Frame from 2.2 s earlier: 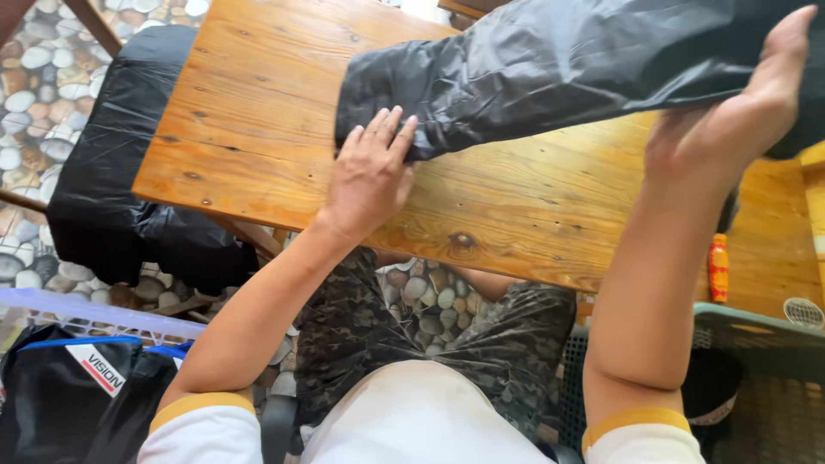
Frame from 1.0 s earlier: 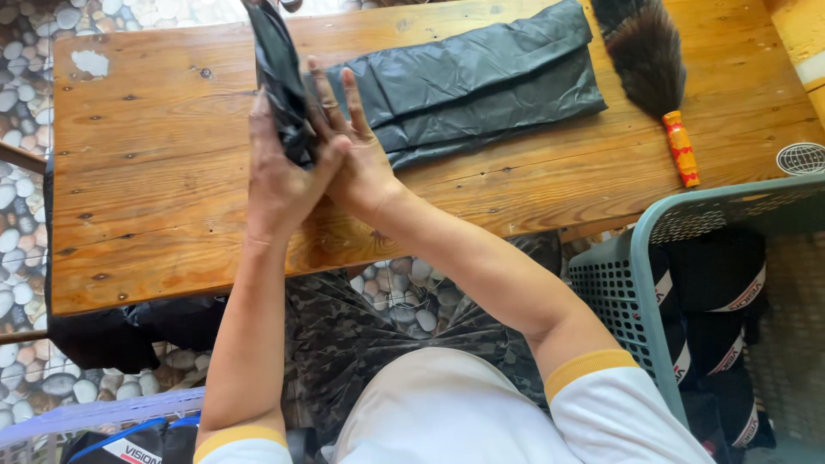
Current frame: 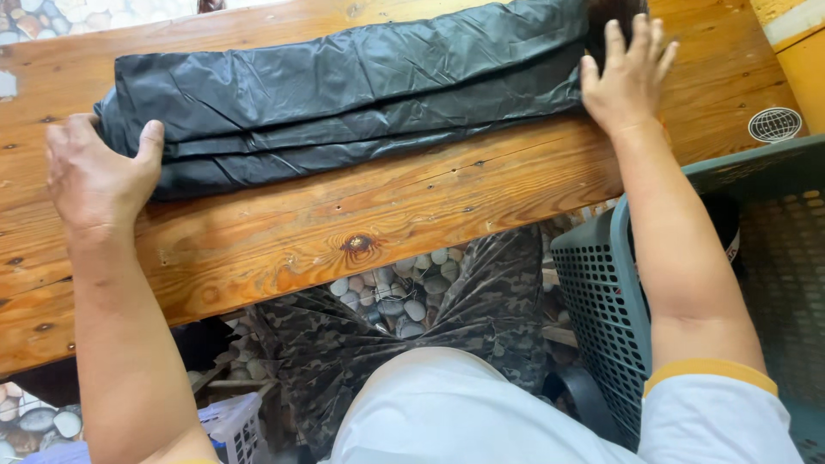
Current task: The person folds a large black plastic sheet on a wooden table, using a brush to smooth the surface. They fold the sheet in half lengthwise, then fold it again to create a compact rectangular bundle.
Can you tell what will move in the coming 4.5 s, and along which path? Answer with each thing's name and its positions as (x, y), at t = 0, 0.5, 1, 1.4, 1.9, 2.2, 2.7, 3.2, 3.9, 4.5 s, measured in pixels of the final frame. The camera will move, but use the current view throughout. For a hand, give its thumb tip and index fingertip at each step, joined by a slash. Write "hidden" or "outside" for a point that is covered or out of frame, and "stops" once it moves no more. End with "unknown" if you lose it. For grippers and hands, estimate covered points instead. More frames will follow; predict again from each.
black plastic sheet: (355, 101) (367, 95) (356, 92) (361, 96) (381, 112) (378, 113) (377, 100) (362, 93) (362, 93) (369, 102)
feather duster with orange handle: (616, 18) (619, 41) outside (499, 13) outside (460, 3) (373, 99) (260, 186) (306, 178) (633, 51)
left hand: (157, 126)/(93, 125) (204, 169)/(176, 100) (236, 151)/(212, 99) (208, 121)/(215, 95) (167, 35)/(144, 38) (255, 94)/(230, 67) (237, 116)/(207, 75) (201, 135)/(177, 111) (208, 134)/(186, 97) (318, 129)/(312, 76)
right hand: (584, 59)/(612, 21) (643, 96)/(655, 93) (644, 62)/(667, 63) (559, 50)/(564, 51) outside (501, 78)/(505, 39) (455, 181)/(451, 145) (382, 260)/(366, 208) (423, 251)/(408, 212) (578, 147)/(595, 129)

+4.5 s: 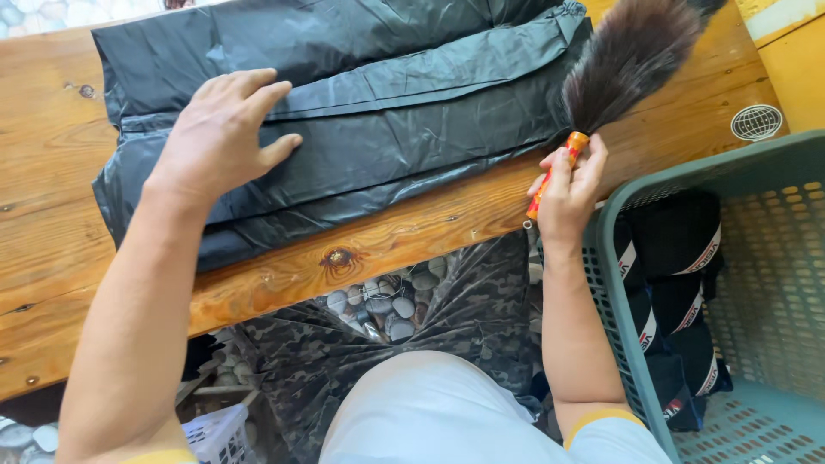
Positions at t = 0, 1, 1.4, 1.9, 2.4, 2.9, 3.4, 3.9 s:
feather duster with orange handle: (625, 64) (617, 60) (392, 150) (359, 178) (338, 172) (273, 206) (470, 101) (587, 71)
left hand: (295, 141)/(286, 84) (351, 88)/(339, 48) (332, 98)/(324, 55) (284, 125)/(257, 71) (147, 121)/(127, 96) (129, 117)/(120, 111) (127, 108)/(111, 89) (179, 124)/(152, 90)
right hand: (567, 153)/(583, 134) (562, 153)/(578, 131) (457, 256)/(447, 210) (415, 284)/(407, 237) (372, 288)/(372, 239) (374, 288)/(357, 245) (463, 223)/(475, 184) (542, 154)/(557, 138)

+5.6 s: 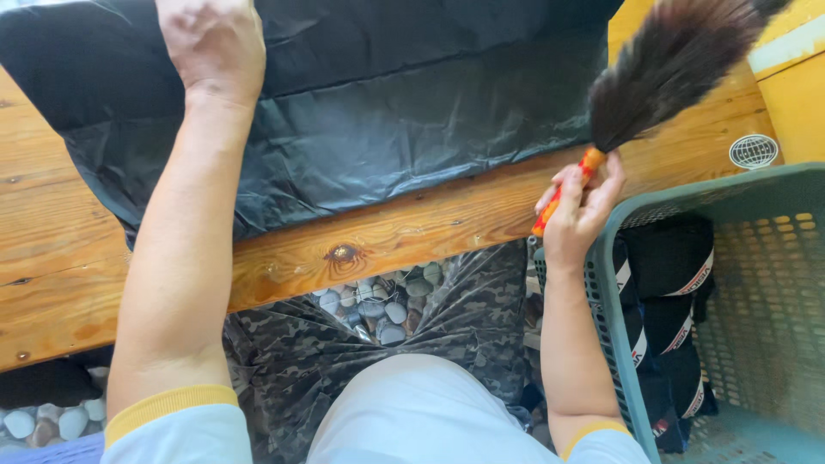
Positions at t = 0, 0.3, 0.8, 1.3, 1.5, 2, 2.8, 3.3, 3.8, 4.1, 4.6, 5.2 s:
black plastic sheet: (342, 90) (336, 101) (338, 94) (338, 94) (338, 94) (338, 94) (338, 94) (348, 105) (344, 105) (337, 100) (365, 111) (376, 104)
feather duster with orange handle: (664, 71) (410, 124) (523, 108) (422, 109) (232, 224) (537, 97) (475, 106) (496, 114) (452, 133) (621, 104) (640, 101) (522, 145)
left hand: (237, 6)/(245, 15) (285, 34)/(267, 42) (149, 86)/(101, 41) (106, 70)/(102, 40) (94, 68)/(97, 42) (137, 75)/(107, 42) (131, 69)/(48, 34) (105, 75)/(6, 28) (84, 53)/(73, 43) (79, 100)/(63, 84) (89, 183)/(138, 170) (251, 146)/(265, 105)
right hand: (577, 175)/(596, 151) (459, 244)/(463, 197) (499, 212)/(512, 178) (408, 225)/(419, 181) (339, 297)/(322, 253) (499, 200)/(516, 174) (457, 213)/(474, 177) (509, 213)/(516, 184) (472, 251)/(481, 211) (563, 226)/(582, 194) (558, 238)/(580, 205) (521, 255)/(525, 224)

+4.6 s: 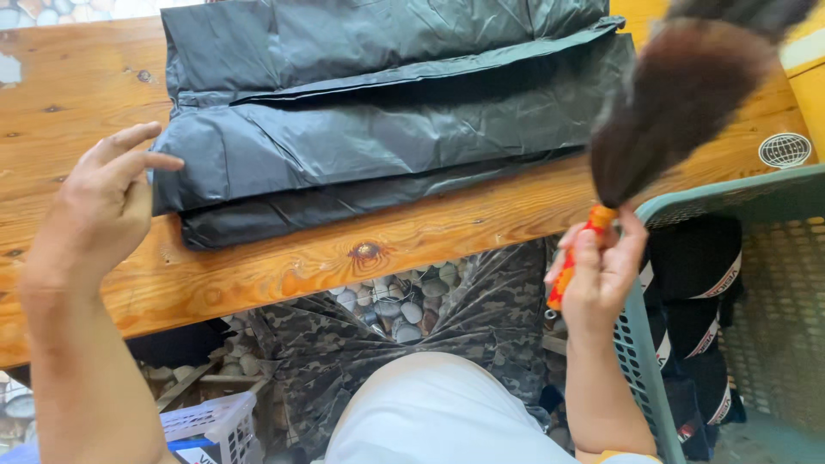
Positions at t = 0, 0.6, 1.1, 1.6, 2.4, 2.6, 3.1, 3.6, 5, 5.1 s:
black plastic sheet: (393, 110) (401, 103) (412, 98) (400, 99) (401, 137) (394, 138) (394, 138) (394, 138) (391, 128) (390, 127)
feather duster with orange handle: (670, 97) (547, 142) (497, 146) (576, 136) (428, 167) (521, 136) (382, 166) (554, 114) (701, 45) (701, 45)
left hand: (135, 180)/(179, 168) (282, 145)/(296, 105) (271, 49)/outside (288, 5)/outside (357, 219)/(337, 165) (355, 215)/(334, 165) (341, 208)/(312, 173) (351, 228)/(317, 165) (287, 194)/(290, 185) (283, 185)/(289, 178)
right hand: (585, 234)/(606, 201) (546, 251)/(550, 220) (511, 258)/(513, 226) (557, 240)/(559, 218) (497, 279)/(490, 233) (557, 235)/(555, 204) (457, 263)/(447, 221) (570, 202)/(577, 172) (517, 165)/(494, 107) (524, 157)/(498, 101)

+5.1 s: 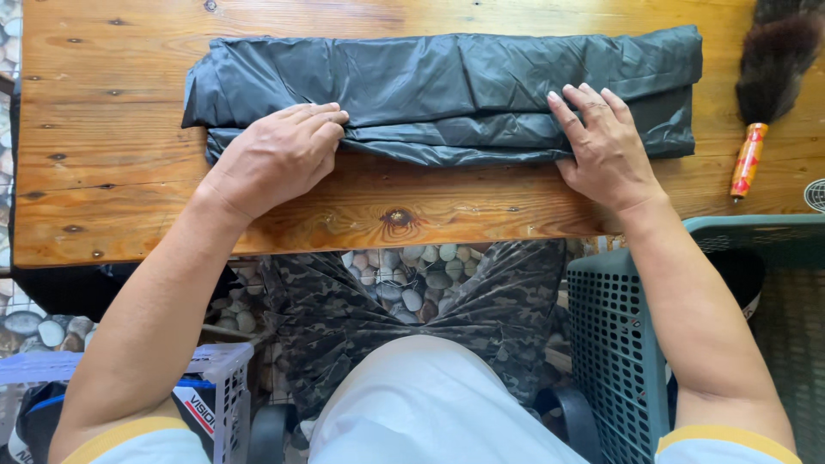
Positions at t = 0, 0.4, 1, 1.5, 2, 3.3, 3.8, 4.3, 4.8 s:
black plastic sheet: (449, 98) (470, 94) (440, 66) (440, 58) (470, 62) stops
feather duster with orange handle: (772, 75) (772, 75) (772, 75) (772, 75) (765, 68) (562, 112) (726, 140) (377, 164) (553, 108)
left hand: (331, 139)/(337, 133) (319, 91)/(307, 96) (356, 6)/outside (307, 63)/(278, 14) (227, 39)/(224, 18) (262, 52)/outside (313, 85)/(294, 40) (297, 68)/(271, 20) (299, 70)/(271, 27)
right hand: (566, 157)/(554, 95) (632, 99)/(617, 75) (526, 41)/outside (602, 65)/(620, 35) (745, 130)/(769, 151) (543, 230)/(547, 196) (642, 209)/(639, 198) (443, 246)/(423, 211) (551, 226)/(551, 190)

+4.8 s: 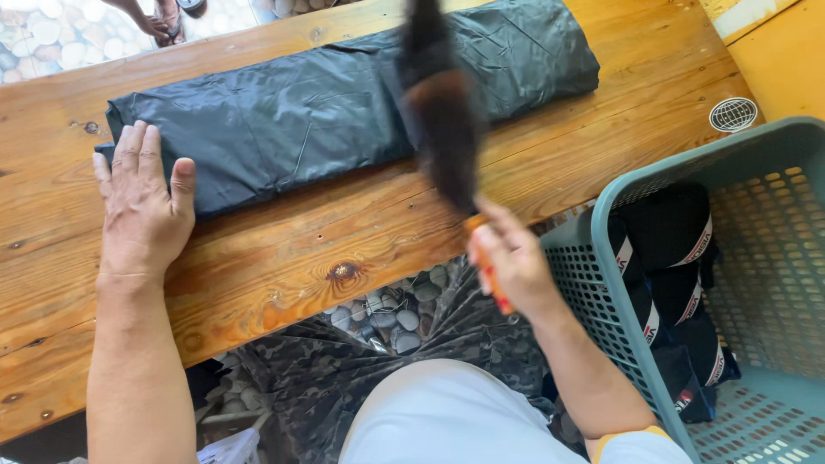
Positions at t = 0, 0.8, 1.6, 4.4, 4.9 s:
black plastic sheet: (355, 103) (355, 103) (360, 108) (338, 140) (339, 121)
feather duster with orange handle: (442, 131) (640, 36) (639, 16) stops
left hand: (193, 166)/(155, 130) (204, 174)/(159, 135) (143, 168)/(124, 145) (376, 176)/(357, 173) (244, 138)/(212, 97)
right hand: (484, 234)/(475, 199) (637, 76)/(644, 74) (655, 64)/(684, 66) (335, 166)/(322, 124) (452, 104)/(457, 67)

